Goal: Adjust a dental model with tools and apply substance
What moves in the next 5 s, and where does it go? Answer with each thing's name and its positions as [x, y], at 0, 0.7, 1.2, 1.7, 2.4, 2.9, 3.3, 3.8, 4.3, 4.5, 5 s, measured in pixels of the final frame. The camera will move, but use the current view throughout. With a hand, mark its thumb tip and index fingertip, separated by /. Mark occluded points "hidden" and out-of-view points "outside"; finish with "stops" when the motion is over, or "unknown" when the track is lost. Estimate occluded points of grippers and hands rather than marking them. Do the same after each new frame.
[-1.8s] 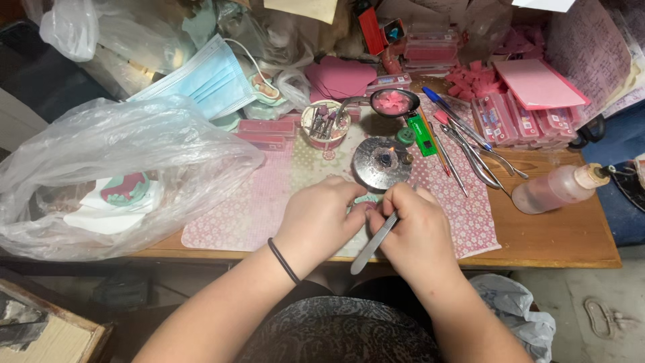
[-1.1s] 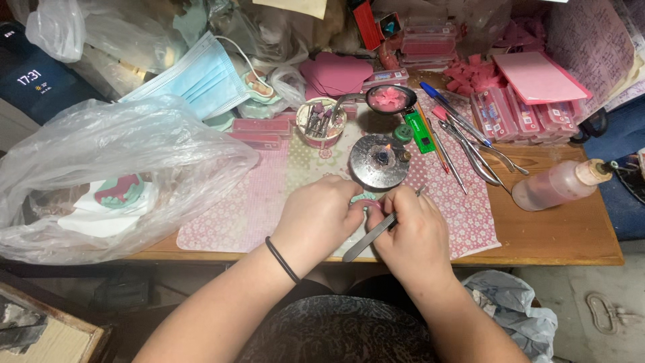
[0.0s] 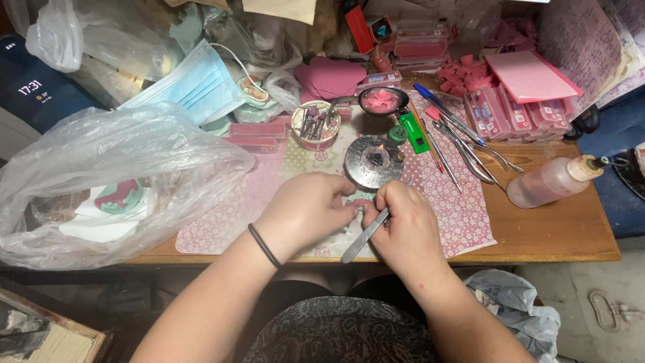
green dental model with horseshoe-shaped pink wax: [359, 205] [359, 203] [359, 202] [360, 201] [359, 203] [359, 201] [360, 202] [361, 204] [362, 211] [360, 213] [327, 244]
flat steel scalpel: [367, 234] [366, 235] [372, 236] [369, 229] [370, 229] [367, 231] [368, 231] [377, 233] [410, 252] [408, 256] [389, 244]
left hand: [353, 207]/[353, 191] [359, 204]/[350, 195] [360, 205]/[350, 200] [361, 205]/[350, 198] [358, 206]/[351, 197] [361, 204]/[344, 201] [358, 204]/[349, 197] [358, 211]/[352, 202] [339, 204]/[339, 192] [344, 253]/[357, 192] [334, 272]/[332, 192]
right hand: [366, 207]/[383, 210] [366, 208]/[382, 210] [370, 208]/[386, 212] [364, 207]/[382, 204] [364, 207]/[383, 207] [367, 209]/[382, 210] [366, 210]/[382, 208] [365, 212]/[389, 210] [390, 234]/[423, 231] [392, 223]/[419, 234] [399, 236]/[394, 222]

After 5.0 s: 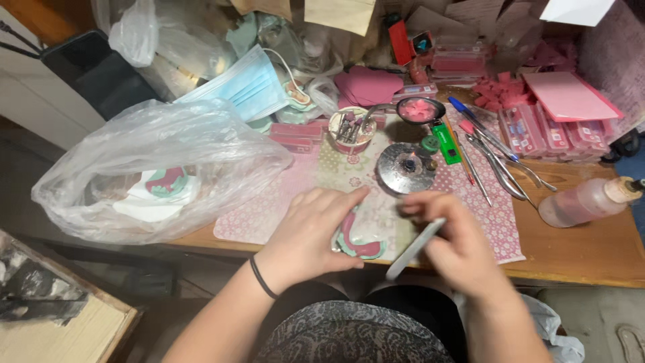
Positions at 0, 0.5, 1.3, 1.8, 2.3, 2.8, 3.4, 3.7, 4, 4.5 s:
green dental model with horseshoe-shaped pink wax: [356, 242] [344, 204] stops
flat steel scalpel: [416, 248] [437, 234] [466, 214] stops
wooden drawer: hidden hidden [475, 296] outside stops
red and black wire cutters: hidden hidden hidden [473, 326] [453, 344] outside outside outside outside outside
left hand: [362, 269]/[366, 192] [369, 235]/[322, 171] [346, 285]/[351, 261] outside outside outside outside outside outside outside
right hand: [429, 240]/[426, 225] [466, 210]/[461, 202] [475, 338]/[469, 321] outside [465, 326]/[464, 321] outside/[641, 343] outside outside outside outside

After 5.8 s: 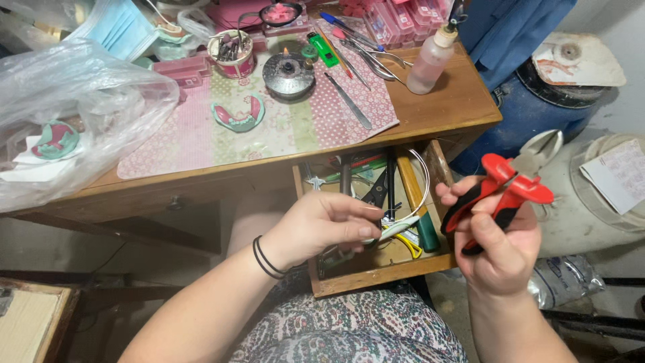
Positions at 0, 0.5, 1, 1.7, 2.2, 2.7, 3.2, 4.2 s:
red and black wire cutters: [509, 184] [500, 200] [457, 282] [449, 283] [508, 266] [447, 255] [440, 250] [436, 249]
thin metal wire: [391, 210] [412, 240] [415, 242] [428, 215] [419, 210] [417, 210] [417, 211] [416, 217]
left hand: [370, 233]/[382, 215] [384, 257]/[404, 251] [386, 257]/[415, 247] [384, 249]/[420, 233] [379, 238]/[410, 221] [378, 233]/[408, 215] [378, 232]/[411, 212] [391, 240]/[421, 223]
right hand: [480, 217]/[476, 218] [471, 241]/[473, 229] [480, 321]/[444, 300] [449, 319]/[446, 301] [501, 295]/[484, 274] [456, 283]/[443, 247] [470, 295]/[430, 273] [464, 286]/[437, 275]

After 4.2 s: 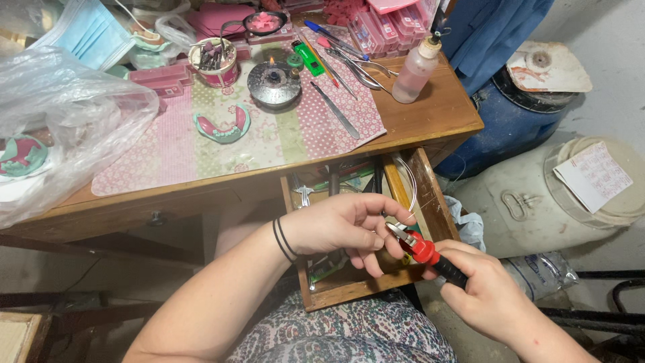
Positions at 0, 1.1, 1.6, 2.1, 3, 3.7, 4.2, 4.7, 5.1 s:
wooden drawer: [370, 227] [370, 227] [370, 227] [370, 227] [358, 204] [327, 133] stops
red and black wire cutters: [424, 252] [440, 246] [479, 259] [415, 195] [377, 185] hidden hidden hidden hidden
steel pliers: [361, 72] [361, 72] [361, 72] [361, 72] [361, 72] [361, 72] [361, 82] [356, 80] [345, 77]
thin metal wire: [405, 222] [420, 224] hidden hidden hidden [202, 86] [192, 77] [197, 77] [196, 71]
left hand: [381, 245]/[410, 227] [394, 249]/[430, 228] [328, 256]/[332, 253] [354, 274]/[352, 266] [277, 187]/[289, 173] [194, 101]/[187, 99] [186, 93]/[177, 90] [193, 88]/[187, 87] [188, 82]/[188, 81]
right hand: [452, 287]/[426, 277] [442, 266]/[438, 253] [487, 281]/[471, 248] [410, 224]/[408, 199] [388, 256]/[394, 211] [362, 65]/[359, 58] [371, 71]/[374, 73] [365, 68]/[371, 66] [342, 71]/[361, 71]

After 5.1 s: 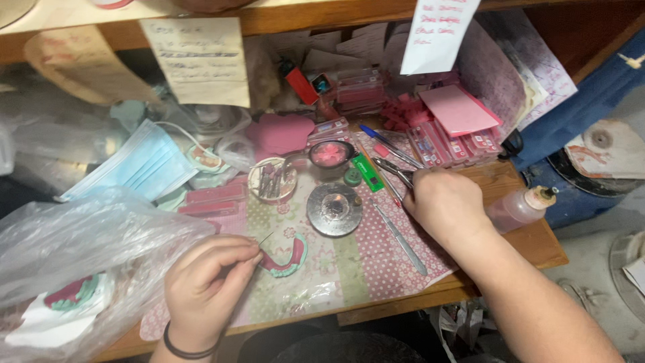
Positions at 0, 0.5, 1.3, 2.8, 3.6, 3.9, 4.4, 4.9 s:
steel pliers: [397, 172] [476, 157] [390, 230] [353, 281] [359, 293] [361, 294] [355, 291] [352, 295]
thin metal wire: [265, 240] [287, 251] [324, 270] [309, 295] [320, 319] [325, 318] [329, 305] [329, 299]
left hand: [256, 255]/[256, 253] [244, 257]/[242, 256] [278, 275]/[273, 266] [297, 309]/[281, 320] [310, 329]/[298, 330] [313, 328]/[305, 330] [315, 320]/[311, 321] [314, 323]/[310, 324]
right hand: [406, 192]/[426, 192] [456, 206]/[453, 218] [340, 269]/[337, 261] [340, 311]/[318, 320] [338, 305]/[327, 311] [345, 306]/[340, 319] [340, 292]/[325, 294] [337, 295]/[334, 302]

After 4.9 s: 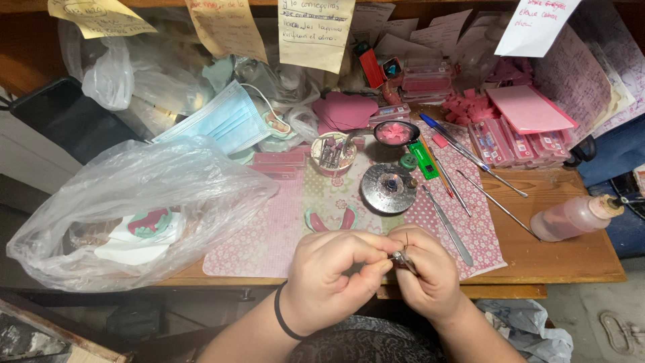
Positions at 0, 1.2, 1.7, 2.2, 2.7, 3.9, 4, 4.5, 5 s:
flat steel scalpel: [450, 231] [450, 231] [450, 231] [450, 231] [450, 231] [450, 231] [450, 231] [450, 231] [437, 195]
steel pliers: [403, 262] [408, 262] [409, 254] [407, 255] [485, 205] [510, 214] stops
round metal alcohol burner: [388, 188] [388, 188] [388, 188] [388, 188] [388, 188] [389, 171] stops
left hand: [386, 263]/[381, 264] [389, 262]/[391, 257] [393, 254]/[393, 250] [386, 248]/[388, 248] [352, 226]/[356, 223] [360, 163]/[357, 161] [359, 163]/[356, 161] [354, 165]/[353, 165] [308, 190]/[311, 192]
right hand: [396, 254]/[390, 262] [407, 253]/[394, 263] [404, 248]/[393, 253] [411, 250]/[396, 265] [480, 224]/[489, 222] [390, 198]/[415, 158] [390, 197]/[415, 155] [453, 230]/[448, 220] [458, 219]/[450, 207]

